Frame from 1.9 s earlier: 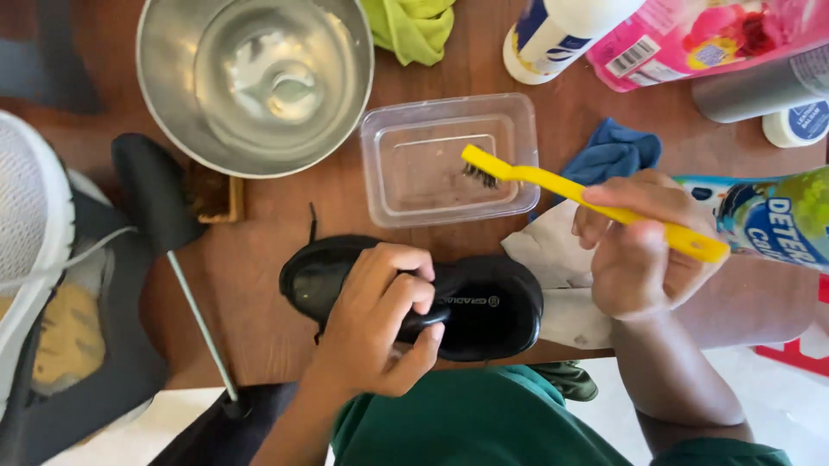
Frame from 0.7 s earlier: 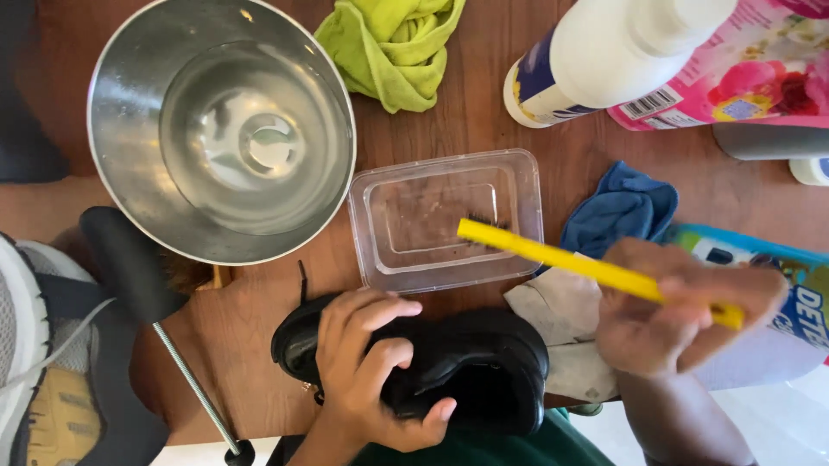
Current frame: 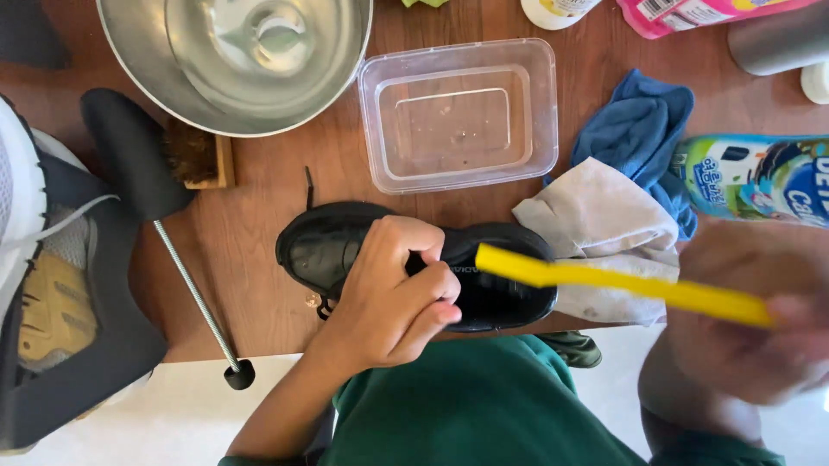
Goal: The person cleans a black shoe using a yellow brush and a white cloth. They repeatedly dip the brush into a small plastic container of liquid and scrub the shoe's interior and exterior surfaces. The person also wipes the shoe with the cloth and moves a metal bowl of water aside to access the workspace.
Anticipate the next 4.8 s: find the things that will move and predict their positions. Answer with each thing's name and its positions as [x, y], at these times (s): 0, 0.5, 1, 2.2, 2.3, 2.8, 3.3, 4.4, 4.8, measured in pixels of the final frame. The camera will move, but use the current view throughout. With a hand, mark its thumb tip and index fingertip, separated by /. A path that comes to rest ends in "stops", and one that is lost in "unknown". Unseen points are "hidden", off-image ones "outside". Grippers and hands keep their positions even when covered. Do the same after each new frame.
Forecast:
yellow brush with black bristles: [624, 282] [548, 314] [473, 322] [469, 334] [522, 330] [516, 327] [480, 341] [480, 330] [494, 315]
black lace-up shoe: [417, 268] [414, 280] [413, 284] [414, 287] [416, 283] [412, 285] [411, 286] [409, 289] [404, 291]
left hand: [455, 315]/[441, 299] [507, 361]/[421, 309] [494, 361]/[442, 295] [459, 328]/[420, 310] [420, 286]/[420, 309] [423, 284]/[422, 308] [468, 342]/[422, 307] [458, 321]/[425, 306] [435, 297]/[428, 307]
right hand: [796, 346]/[759, 305] [552, 335]/[573, 329] [492, 344]/[485, 324] [485, 364]/[490, 351] [515, 359]/[516, 351] [535, 338]/[522, 333] [508, 378]/[509, 365] [510, 346]/[496, 336] [504, 341]/[492, 307]

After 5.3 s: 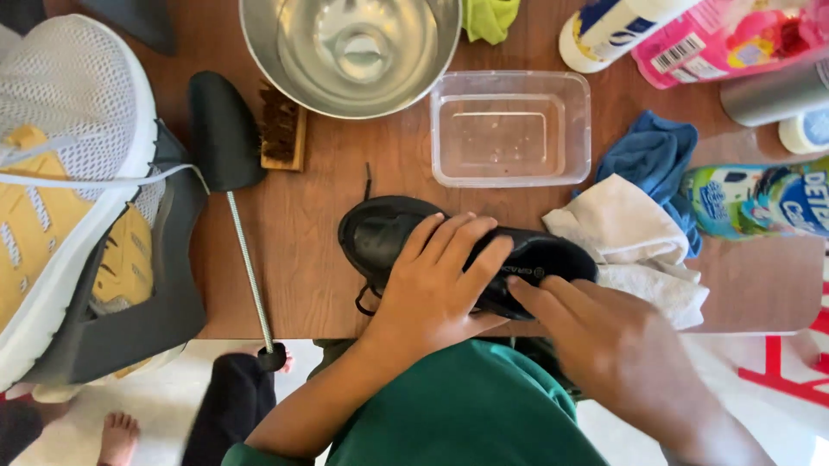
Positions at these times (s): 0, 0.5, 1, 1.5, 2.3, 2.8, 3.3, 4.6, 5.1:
yellow brush with black bristles: [554, 293] [560, 303] [574, 297] [560, 300] [576, 305] [667, 306] [602, 169] [603, 169] [618, 165]
black lace-up shoe: [466, 259] [467, 264] [465, 264] [464, 269] [475, 262] [476, 255] [484, 240] [491, 224] [488, 228]
left hand: [510, 313]/[503, 248] [532, 328]/[497, 234] [524, 318]/[494, 240] [528, 333]/[500, 241] [521, 316]/[484, 272] [525, 307]/[488, 266] [542, 274]/[495, 200] [541, 257]/[487, 211] [535, 277]/[487, 209]
right hand: [564, 320]/[518, 290] [601, 334]/[552, 313] [607, 322]/[580, 304] [582, 321]/[566, 298] [610, 330]/[585, 312] [753, 334]/[727, 315] [663, 185]/[653, 186] [677, 185]/[664, 185] [691, 185]/[688, 185]

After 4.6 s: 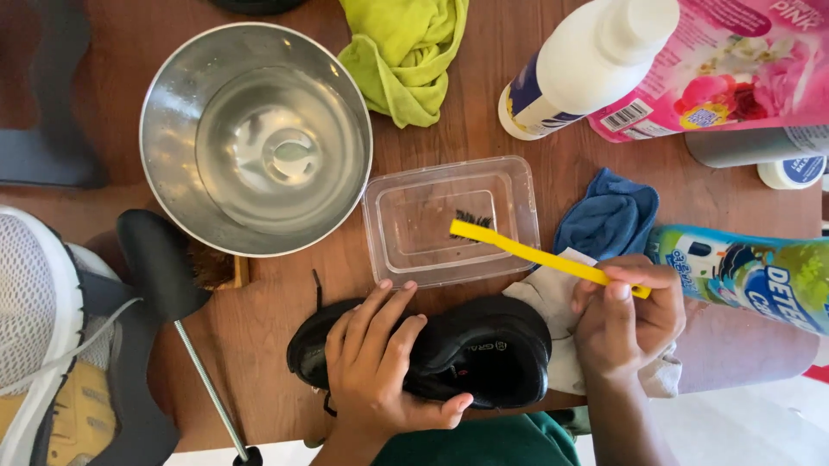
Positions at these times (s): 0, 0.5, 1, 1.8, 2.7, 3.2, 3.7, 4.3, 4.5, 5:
yellow brush with black bristles: [547, 259] [568, 244] [585, 273] [637, 362] [520, 416] [550, 411] [541, 442] [503, 426] [531, 426] [552, 424]
black lace-up shoe: [422, 349] [419, 356] [416, 367] [411, 370] [409, 380] [405, 380] [404, 377] [410, 376] [407, 378] [403, 382]
left hand: [471, 395]/[422, 326] [469, 412]/[419, 331] [452, 391]/[462, 382] [428, 382]/[440, 384] [465, 444]/[428, 398] [490, 437]/[423, 401] [401, 389]/[418, 414] [398, 390]/[418, 418] [433, 409]/[415, 420] [480, 440]/[412, 426]
right hand: [622, 282]/[612, 276] [644, 269]/[641, 268] [666, 327]/[666, 316] [734, 416]/[728, 391] [537, 428]/[527, 423] [578, 443]/[558, 414] outside/[542, 453] outside/[524, 440] [541, 465]/[525, 438] [569, 453]/[549, 421]

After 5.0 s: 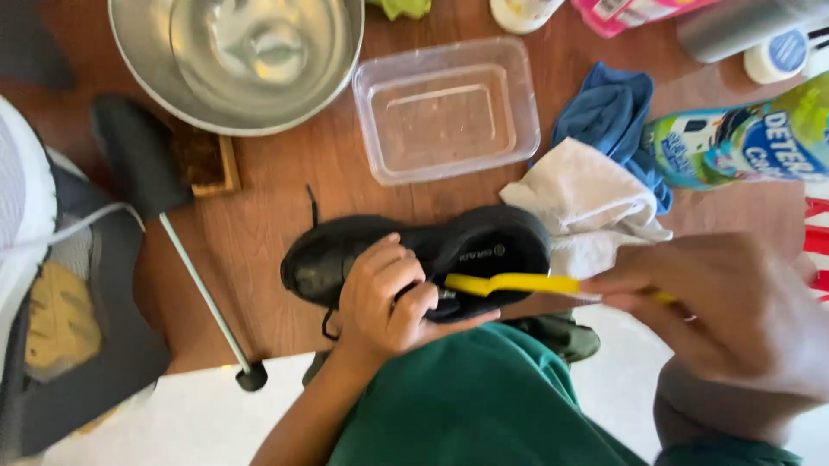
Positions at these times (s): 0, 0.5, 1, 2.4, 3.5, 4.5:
yellow brush with black bristles: [567, 285] [653, 301] [587, 330] [564, 267] [593, 276] [709, 287]
black lace-up shoe: [414, 263] [423, 273] [419, 322] [421, 274] [423, 281] [437, 324]
left hand: [495, 316]/[427, 299] [492, 320]/[469, 282] [470, 306]/[437, 280] [462, 243]/[449, 233] [462, 243]/[445, 236] [418, 305]/[413, 284]
right hand: [586, 306]/[564, 284] [747, 298]/[727, 282] [667, 317]/[636, 301] [610, 233]/[602, 255] [642, 247]/[630, 253] [680, 251]/[677, 262]

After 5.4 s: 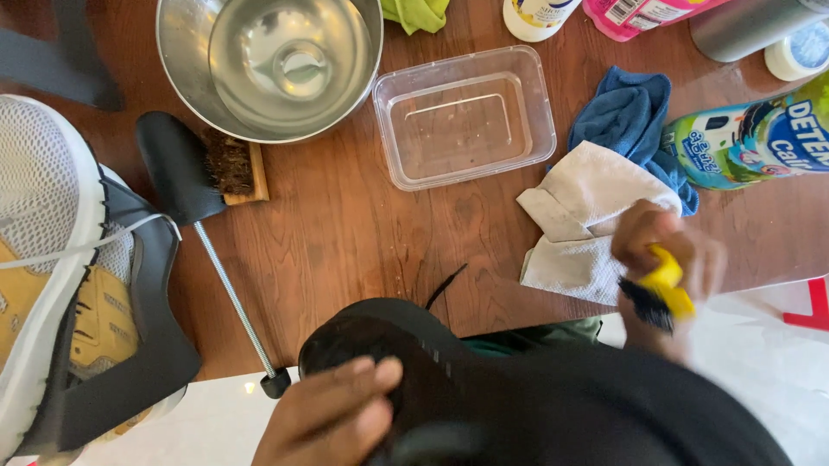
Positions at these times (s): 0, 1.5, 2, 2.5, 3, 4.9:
yellow brush with black bristles: [663, 274] [603, 235] [591, 237] [512, 287] [588, 282] [501, 334]
black lace-up shoe: [525, 404] [447, 266] [446, 266] [440, 267] [444, 275] [467, 309]
left hand: outside/[385, 382] [450, 216]/[436, 227] [459, 210]/[445, 213] [463, 216]/[448, 220] [463, 228]/[449, 229] [478, 289]/[469, 281]
right hand: [680, 274]/[646, 261] [679, 174]/[676, 205] [647, 184]/[657, 230] [619, 217]/[598, 259] [659, 247]/[657, 272] [703, 269]/[690, 301]

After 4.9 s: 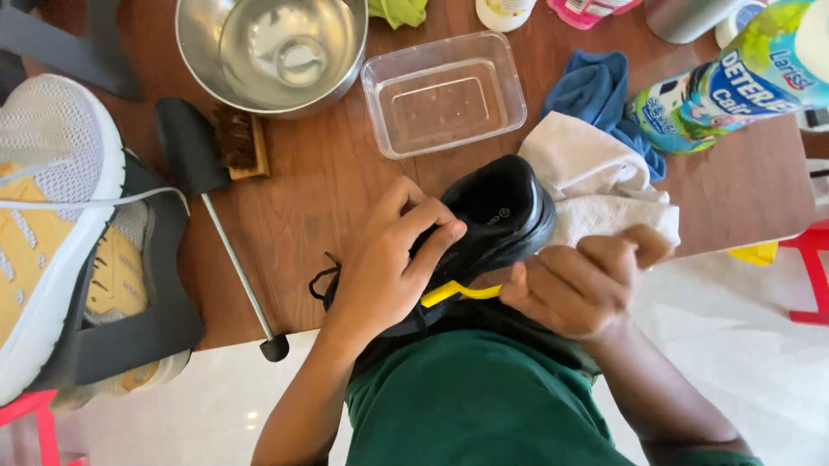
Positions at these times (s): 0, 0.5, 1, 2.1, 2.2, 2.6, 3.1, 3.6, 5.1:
yellow brush with black bristles: [487, 293] [479, 289] [503, 265] [557, 254] [526, 276] [516, 286] [609, 244] [631, 202] [519, 95]
black lace-up shoe: [447, 249] [433, 259] [427, 267] [441, 260] [442, 256] [449, 251] [441, 215] [425, 225] [418, 201]
left hand: [454, 224]/[450, 227] [458, 237]/[450, 243] [453, 242]/[442, 253] [455, 238]/[445, 246] [446, 228]/[440, 236] [442, 207]/[435, 224] [455, 227]/[431, 235] [504, 264]/[466, 227] [448, 221]/[445, 218]
right hand: [663, 213]/[655, 243] [547, 233]/[566, 262] [553, 223]/[576, 254] [688, 226]/[671, 247] [582, 238]/[593, 270] [569, 241]/[579, 263] [672, 193]/[670, 227] [706, 149]/[655, 180] [537, 77]/[547, 85]

